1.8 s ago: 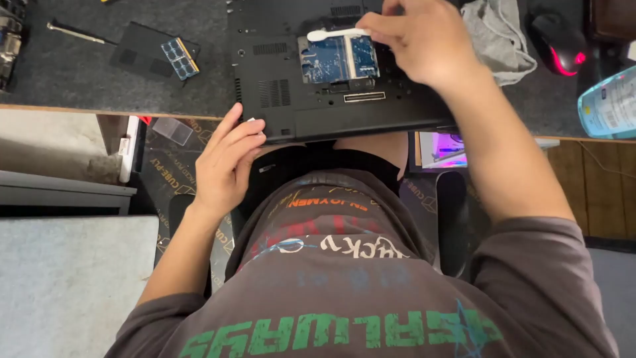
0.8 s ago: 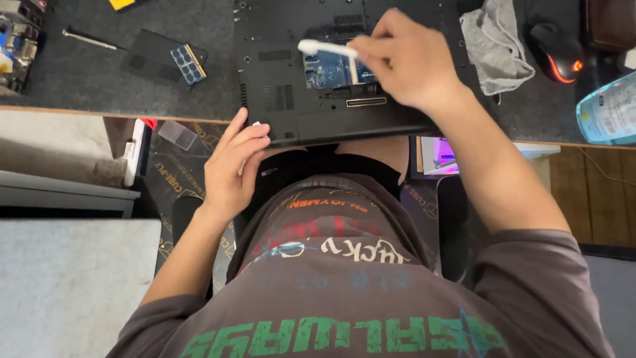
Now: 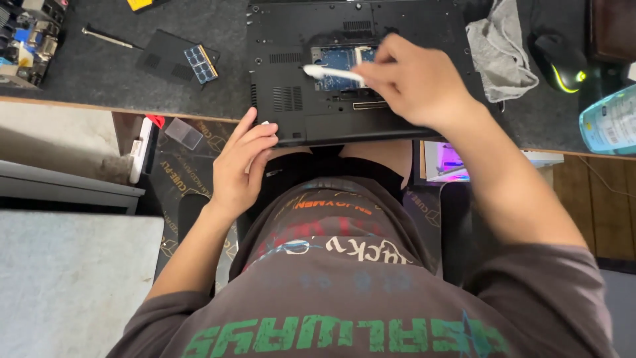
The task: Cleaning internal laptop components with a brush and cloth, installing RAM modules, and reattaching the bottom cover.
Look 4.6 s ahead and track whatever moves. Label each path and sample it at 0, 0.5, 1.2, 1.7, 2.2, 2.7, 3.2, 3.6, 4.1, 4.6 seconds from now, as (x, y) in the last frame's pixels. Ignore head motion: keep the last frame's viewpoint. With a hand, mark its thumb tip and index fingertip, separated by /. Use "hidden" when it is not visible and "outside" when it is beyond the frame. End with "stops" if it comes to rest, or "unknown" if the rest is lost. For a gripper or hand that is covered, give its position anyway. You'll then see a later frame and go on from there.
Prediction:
white and pink toothbrush: (352, 76) (398, 86) (303, 108) (200, 24) (131, 28) (133, 39) stops
gray cleaning cloth: (502, 55) (502, 55) (502, 55) (502, 55) (494, 47) (545, 39) (469, 97) (407, 121) (364, 165) (393, 192)
left hand: (265, 147)/(275, 139) (273, 154)/(274, 140) (329, 164)/(326, 139) (210, 72)/(212, 54) (128, 46)/(117, 20) (242, 58)/(226, 32) (462, 71)/(453, 26) (392, 92)/(389, 86) (362, 145)/(378, 128) (412, 177)/(421, 176)
right hand: (370, 78)/(355, 72) (418, 86)/(405, 83) (327, 167)/(332, 131) (345, 151)/(363, 94) (507, 53)/(533, 17) outside (588, 21)/(585, 12) (463, 101)/(467, 69) (431, 136)/(452, 127) (414, 158)/(434, 137)

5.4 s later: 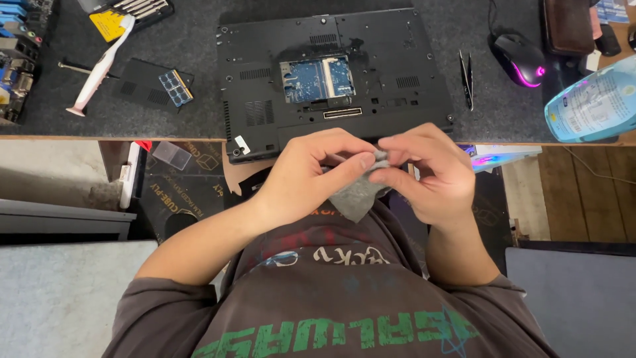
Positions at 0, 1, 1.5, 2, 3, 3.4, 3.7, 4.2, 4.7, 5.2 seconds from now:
gray cleaning cloth: (358, 191) (280, 128) (268, 145) (210, 114) (276, 141) (260, 144) (262, 170) (265, 190) (331, 147) (352, 145)
left hand: (370, 159)/(382, 154) (202, 8)/(174, 54) (167, 71)/(141, 58) (32, 69)/(38, 58) (121, 111)/(127, 112) (111, 114)/(118, 110) (124, 139)/(122, 129) (138, 173)/(143, 158) (191, 123)/(202, 114) (247, 121)/(244, 118)
right hand: (370, 173)/(385, 142) (371, 175)/(366, 165) (325, 189)/(318, 162) (353, 139)/(350, 130) (399, 139)/(401, 136) (382, 135)/(381, 134) (363, 147)/(358, 146) (368, 151)/(357, 143) (439, 130)/(443, 99) (463, 118)/(455, 107)

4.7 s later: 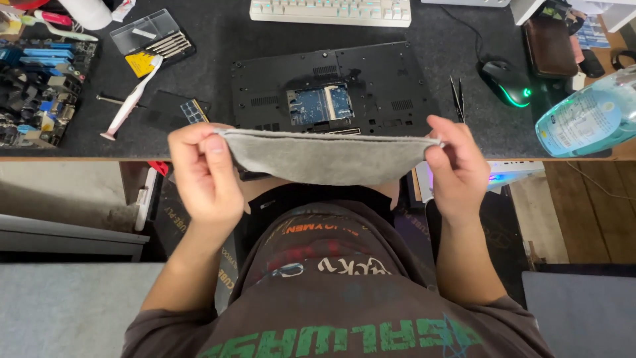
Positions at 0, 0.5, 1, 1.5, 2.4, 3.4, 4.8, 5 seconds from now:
gray cleaning cloth: (328, 157) (347, 158) (364, 292) (359, 217) (338, 91) (296, 105) (312, 98) (326, 91)
left hand: (210, 141)/(219, 134) (258, 141)/(255, 138) (345, 242)/(344, 237) (361, 189)/(351, 167) (280, 161)/(264, 148) (289, 176)/(268, 147) stops
right hand: (431, 146)/(433, 119) (452, 135)/(445, 125) (395, 229)/(377, 218) (381, 207)/(366, 143) (330, 110)/(332, 95) (286, 124)/(269, 123) (298, 121)/(297, 122) (313, 102)/(313, 108)

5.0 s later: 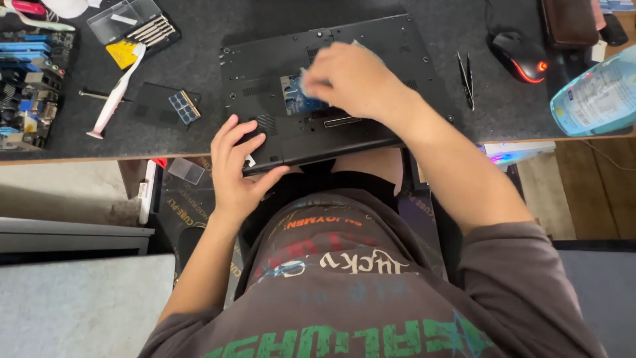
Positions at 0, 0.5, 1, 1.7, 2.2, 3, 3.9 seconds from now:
gray cleaning cloth: (323, 75) (337, 57) (298, 69) (304, 80) (317, 101) (350, 99) (473, 70)
left hand: (286, 167)/(262, 139) (284, 167)/(263, 138) (286, 166)/(263, 140) (285, 167)/(262, 140) (283, 168)/(261, 138) (283, 167)/(262, 139) (122, 121)/(125, 119)
right hand: (308, 87)/(310, 93) (313, 60)/(306, 35) (249, 107)/(243, 83) (308, 78)/(293, 78) (316, 109)/(304, 109) (343, 106)/(336, 103) (478, 37)/(470, 23)

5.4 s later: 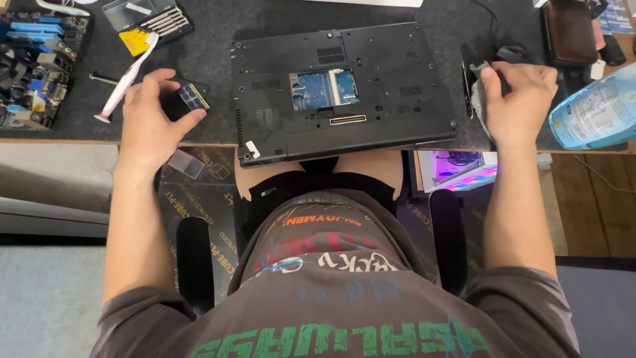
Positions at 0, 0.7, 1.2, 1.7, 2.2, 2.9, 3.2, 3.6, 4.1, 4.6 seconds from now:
gray cleaning cloth: (481, 99) (506, 107) stops
blue RAM module: (193, 98) (316, 162) (347, 198) (352, 162) (345, 160) (352, 134) (383, 98) (354, 86) (349, 78) (351, 84)
left hand: (200, 114)/(174, 76) (315, 190)/(301, 142) (341, 220)/(348, 179) (335, 173)/(328, 171) (332, 145)/(325, 154) (335, 155)/(337, 157) (329, 157)/(331, 152) (323, 152)/(315, 161) stops
right hand: (485, 68)/(493, 66) (467, 113)/(445, 112) (344, 195)/(337, 146) (354, 165)/(358, 139) (346, 156)/(347, 137) (359, 132)/(360, 119) (387, 97)/(390, 79) (355, 76)/(354, 60) (353, 72)/(355, 58) (367, 89)/(369, 93)

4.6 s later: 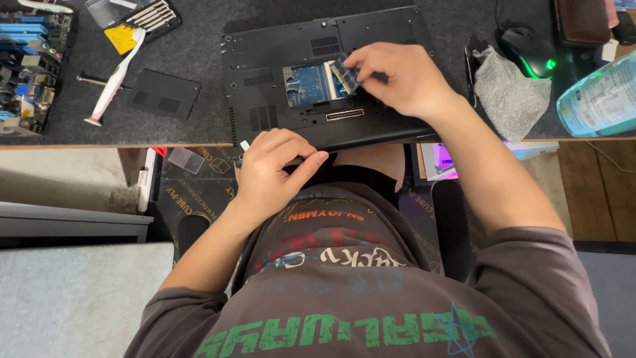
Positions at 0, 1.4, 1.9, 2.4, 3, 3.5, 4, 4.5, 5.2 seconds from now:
right hand: (364, 78)/(366, 83) (342, 59)/(343, 60) (342, 61)/(342, 61) (342, 61)/(343, 61) (342, 61)/(343, 61) (342, 58)/(343, 58) (341, 59)/(342, 60) (339, 60)/(340, 61) (341, 65)/(346, 55)

